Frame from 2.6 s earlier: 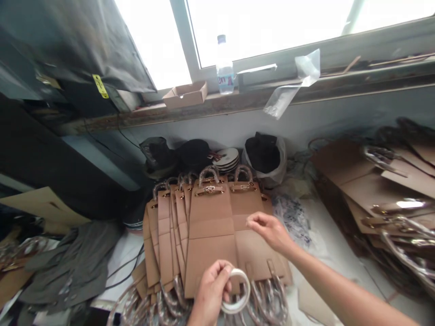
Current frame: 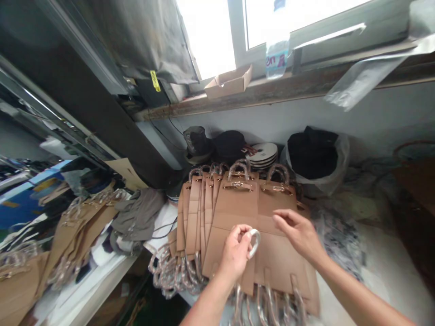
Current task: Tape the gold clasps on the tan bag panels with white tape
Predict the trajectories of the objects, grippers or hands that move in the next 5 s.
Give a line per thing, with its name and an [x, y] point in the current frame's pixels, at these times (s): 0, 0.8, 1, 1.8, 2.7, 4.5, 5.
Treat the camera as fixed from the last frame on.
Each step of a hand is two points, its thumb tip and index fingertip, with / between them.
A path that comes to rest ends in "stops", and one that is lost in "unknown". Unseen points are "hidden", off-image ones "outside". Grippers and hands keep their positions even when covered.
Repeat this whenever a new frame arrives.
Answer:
white tape roll: [253, 243] [254, 246] [248, 242] [238, 241] [238, 243] hidden hidden
bunch of tan bag panels: [231, 232] [231, 232] [231, 232] [231, 232] [231, 232] [257, 235] [262, 220]
left hand: [251, 232]/[253, 234] [255, 232]/[256, 236] [244, 220]/[244, 225] [235, 225]/[237, 228] [237, 226]/[238, 229] unknown
right hand: [275, 217]/[273, 214] [256, 232]/[260, 240] [245, 217]/[250, 223] [235, 175]/[236, 178] [233, 175]/[238, 178] [289, 214]/[289, 216] [284, 213]/[294, 196]

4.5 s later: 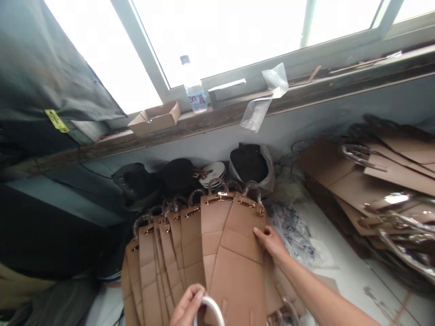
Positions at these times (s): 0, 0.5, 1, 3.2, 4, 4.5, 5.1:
bunch of tan bag panels: [238, 267] [237, 250] [222, 251] [215, 258] [264, 303] [262, 297] [268, 301]
right hand: [256, 228]/[257, 229] [252, 234]/[253, 212] [248, 260]/[235, 235] [269, 268]/[235, 256] [253, 249]/[252, 241] [253, 209]/[254, 210] [249, 229]/[248, 230]

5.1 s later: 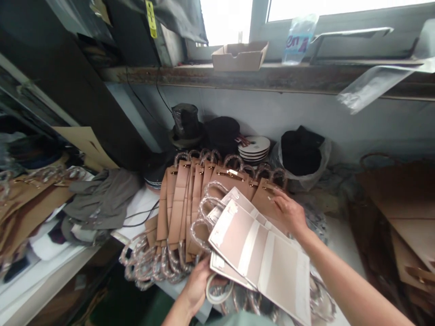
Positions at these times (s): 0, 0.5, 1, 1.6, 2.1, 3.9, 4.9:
white tape roll: [219, 288] [219, 289] [218, 289] [219, 289] [219, 289] [268, 259] [266, 247]
bunch of tan bag panels: [262, 258] [261, 262] [261, 261] [261, 259] [261, 260] [359, 252] [335, 257]
left hand: [221, 265]/[224, 256] [221, 264]/[224, 256] [221, 264]/[225, 256] [222, 265]/[225, 257] [222, 264]/[225, 258] [270, 256]/[263, 257] [269, 241]/[267, 238]
right hand: [275, 203]/[271, 203] [229, 221]/[234, 226] [228, 225]/[229, 225] [234, 214]/[237, 217] [226, 225]/[234, 221] [391, 227]/[395, 218] [268, 240]/[267, 241]

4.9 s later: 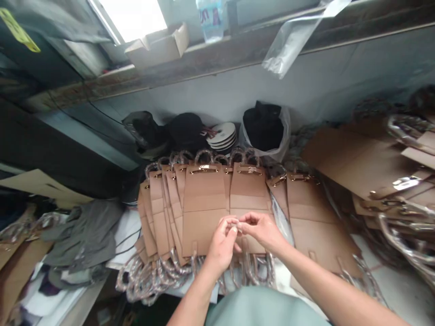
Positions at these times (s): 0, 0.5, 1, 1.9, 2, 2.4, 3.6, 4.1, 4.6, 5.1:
white tape roll: [238, 233] [246, 214] [246, 187] [247, 179] [247, 179] [246, 179] [222, 205] [199, 208] [200, 206] [195, 193]
left hand: [239, 227]/[239, 223] [246, 208]/[247, 213] [251, 182]/[249, 186] [249, 172]/[249, 178] [249, 172]/[249, 178] [249, 173]/[249, 178] [223, 200]/[223, 196] [197, 192]/[197, 195] [197, 190]/[196, 194] [193, 182]/[195, 186]
right hand: [237, 226]/[239, 227] [247, 207]/[249, 212] [256, 173]/[256, 175] [251, 165]/[252, 168] [251, 165]/[254, 166] [252, 169]/[249, 168] [222, 197]/[227, 201] [195, 190]/[198, 193] [192, 177]/[196, 178] [195, 172]/[199, 174]

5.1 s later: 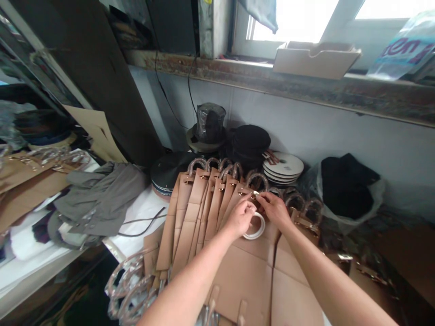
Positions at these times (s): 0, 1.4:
left hand: [256, 210]/[256, 215] [247, 209]/[248, 213]
right hand: [258, 197]/[257, 199] [267, 207]/[266, 195]

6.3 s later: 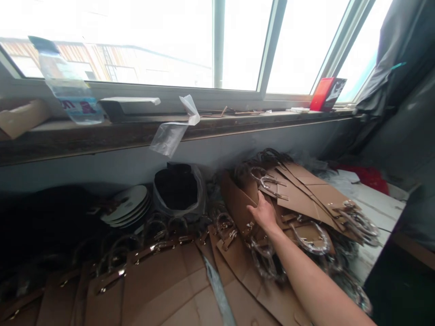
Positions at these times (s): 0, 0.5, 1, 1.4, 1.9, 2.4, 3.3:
white tape roll: hidden hidden hidden [213, 306] [220, 292] [213, 294] outside
tan bag panel with gold clasp: [241, 204] [246, 189] [237, 250] [237, 250] hidden hidden hidden
tan bag panel with gold clasp: hidden hidden [257, 205] [254, 207] [240, 250] [248, 252] [248, 252]
right hand: [249, 205]/[259, 191] [257, 177]/[254, 169] [267, 229]/[269, 214] [262, 208]/[256, 201] [268, 240]/[263, 222] [275, 249]/[269, 244] outside

